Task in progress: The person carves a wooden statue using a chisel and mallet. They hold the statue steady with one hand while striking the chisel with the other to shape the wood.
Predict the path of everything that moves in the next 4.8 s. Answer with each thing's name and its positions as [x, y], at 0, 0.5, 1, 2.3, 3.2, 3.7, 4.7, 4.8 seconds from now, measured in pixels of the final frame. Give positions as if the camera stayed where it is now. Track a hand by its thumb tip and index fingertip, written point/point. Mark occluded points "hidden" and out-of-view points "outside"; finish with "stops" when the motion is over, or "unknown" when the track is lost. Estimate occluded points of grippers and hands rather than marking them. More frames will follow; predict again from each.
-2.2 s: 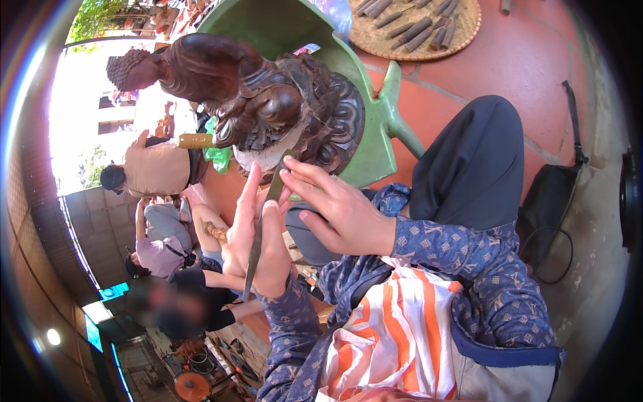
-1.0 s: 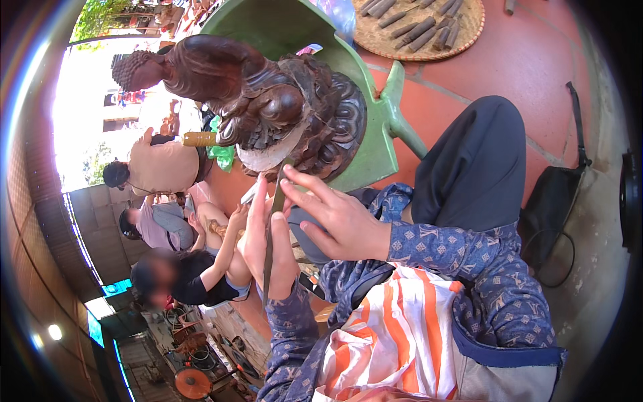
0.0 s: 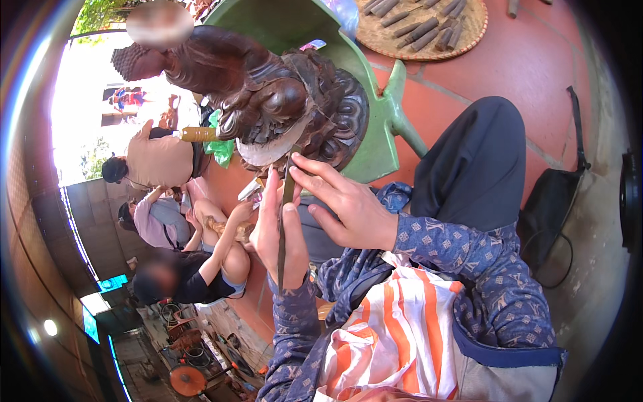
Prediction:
long flat metal chisel: [283, 218] [301, 226] [357, 219] [339, 203] [332, 202] [328, 199] [329, 212] [327, 200]
left hand: [285, 206]/[266, 174] [304, 226]/[286, 201] [344, 233]/[344, 220] [348, 210]/[347, 210] [346, 218]/[340, 225] [343, 218]/[336, 227] [339, 225]/[333, 232] [340, 219]/[334, 226]
right hand: [317, 211]/[294, 167] [324, 222]/[300, 190] [332, 200]/[318, 188] [321, 189]/[311, 167] [316, 195]/[310, 168] [316, 193]/[308, 163] [314, 200]/[306, 173] [314, 193]/[307, 164]

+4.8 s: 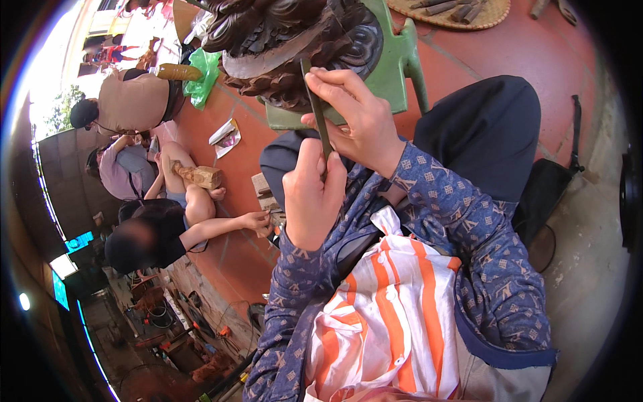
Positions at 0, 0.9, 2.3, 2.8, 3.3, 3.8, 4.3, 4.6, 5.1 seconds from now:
dark wooden Buddha statue: [275, 15] [275, 15] [275, 15] [275, 15] [275, 15] [267, 8] [264, 24] [266, 20] outside
long flat metal chisel: [323, 131] [318, 132] [325, 134] [322, 141] [371, 98] [414, 63] [415, 54] [427, 46] [418, 29]
left hand: [334, 157]/[327, 164] [327, 159]/[323, 166] [336, 157]/[328, 164] [335, 161]/[327, 167] [278, 120]/[268, 118] [203, 37]/[229, 31] [195, 85]/[226, 71] [193, 80]/[227, 67] [190, 33]/[229, 42]
right hand: [307, 121]/[307, 83] [304, 123]/[302, 84] [308, 126]/[310, 87] [308, 128]/[308, 92] [365, 79]/[349, 68] [395, 52]/[379, 42] [397, 39]/[372, 40] [414, 26]/[374, 36] outside/[361, 19]

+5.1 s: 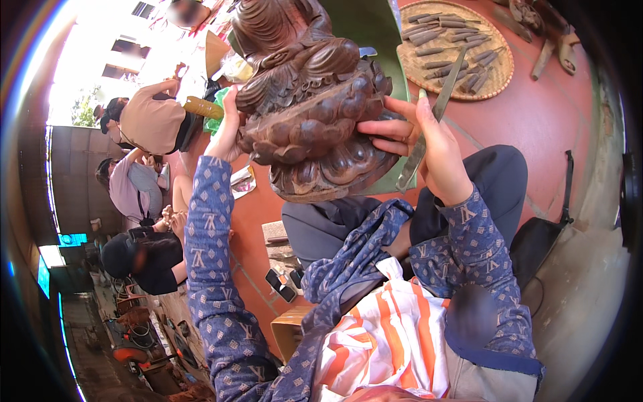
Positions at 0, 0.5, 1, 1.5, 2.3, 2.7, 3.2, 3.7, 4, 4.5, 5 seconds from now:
dark wooden Buddha statue: [299, 65] [303, 69] [301, 72] [298, 76] [315, 67] [313, 69] [315, 65] stops
long flat metal chisel: [432, 121] [452, 120] [479, 111] [434, 145] [413, 168] [417, 163] [427, 146] [444, 120] [443, 122] [433, 131] [442, 82]
left hand: [231, 85]/[262, 99] outside outside outside outside outside outside outside outside outside outside/[254, 1]
right hand: [427, 94]/[386, 104] [448, 88]/[403, 96] [481, 80]/[442, 95] [371, 127]/[386, 132] [354, 136]/[355, 127] [361, 137]/[361, 130] [366, 131]/[366, 121] [362, 117]/[364, 109] [337, 119]/[348, 113] [338, 122]/[347, 117] [348, 104]/[354, 104]

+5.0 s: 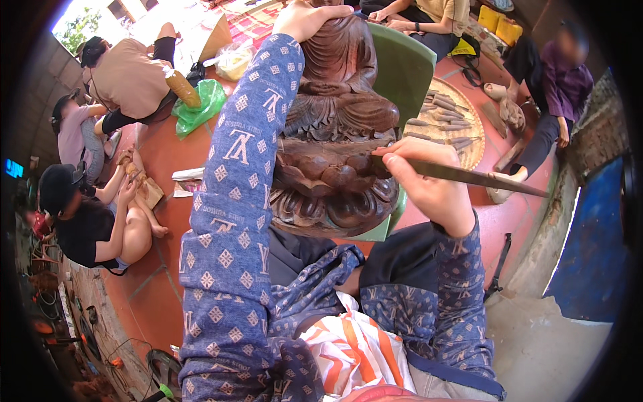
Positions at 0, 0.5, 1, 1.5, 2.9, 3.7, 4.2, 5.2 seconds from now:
dark wooden Buddha statue: [336, 104] [334, 103] [334, 103] [332, 104] [332, 104] [336, 104] [334, 105] [320, 105]
long flat metal chisel: [460, 175] [449, 185] [454, 169] [439, 168] [453, 158] [454, 176] [448, 162] [448, 237]
right hand: [385, 162]/[386, 162] [381, 170]/[380, 166] [385, 170]/[385, 164] [382, 174]/[386, 165] [384, 163]/[383, 160] [380, 169]/[377, 166] [383, 161]/[383, 162] [437, 202]/[411, 192]

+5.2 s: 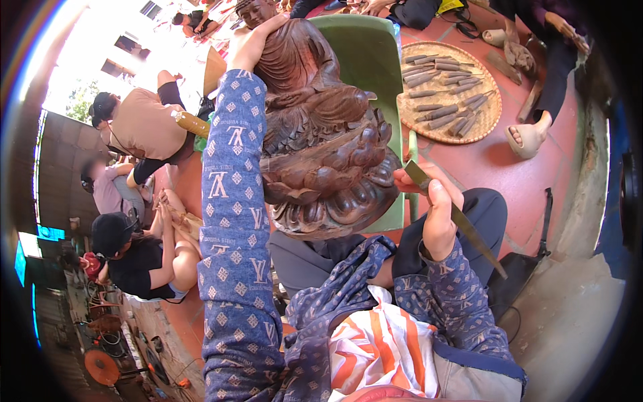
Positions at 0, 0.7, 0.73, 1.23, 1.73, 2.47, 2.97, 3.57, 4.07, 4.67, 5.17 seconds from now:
dark wooden Buddha statue: [308, 109] [292, 109] [293, 109] [301, 107] [297, 107] [293, 110] [291, 110] [295, 113] stops
long flat metal chisel: [456, 216] [439, 186] [437, 185] [445, 172] [439, 171] [444, 163] [438, 168] [451, 142] [446, 137] [448, 123] [437, 119]
left hand: [278, 19]/[274, 31] [248, 31]/[240, 38] [245, 33]/[238, 39] [263, 25]/[257, 35] [260, 25]/[254, 35] [256, 26]/[252, 36] [253, 26]/[250, 36] [254, 25]/[253, 35] [258, 22]/[258, 32] [261, 21]/[258, 34] [256, 28]/[248, 35]
right hand: [434, 179]/[406, 175] [400, 152]/[390, 152] [398, 153]/[388, 152] [396, 148]/[393, 144] [390, 152]/[390, 145] [390, 146]/[384, 144] [385, 149]/[382, 148] [391, 145]/[388, 139] [389, 144]/[385, 140] [384, 140]/[384, 131] [371, 152]/[371, 148]

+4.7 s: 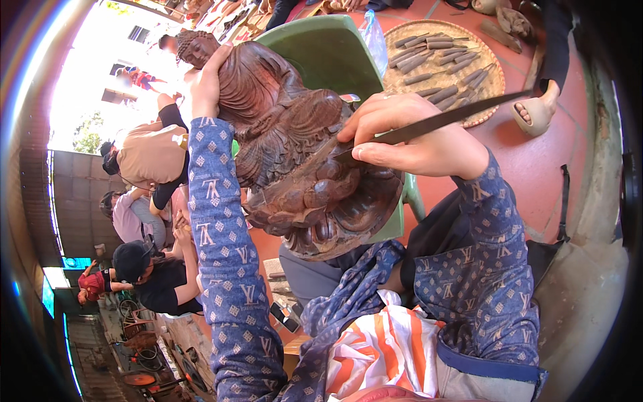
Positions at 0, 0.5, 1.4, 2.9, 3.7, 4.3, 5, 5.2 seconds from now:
dark wooden Buddha statue: [285, 127] [283, 129] [283, 132] [284, 129] [283, 129] [290, 127] [303, 123] [305, 121]
long flat metal chisel: [432, 124] [419, 120] [402, 111] [424, 107] [425, 121] [416, 101] [405, 113] [404, 143]
left hand: [225, 45]/[228, 55] [223, 51]/[221, 58] [223, 52]/[223, 58] [228, 44]/[231, 52] [224, 44]/[227, 51] [234, 43]/[235, 50] [251, 31]/[238, 40] [252, 32]/[240, 39]
right hand: [359, 155]/[361, 143] [346, 171]/[349, 164] [334, 168]/[342, 162] [359, 141]/[357, 143] [348, 163]/[346, 158] [343, 177]/[347, 159] [344, 186]/[340, 173] [345, 196]/[339, 183]

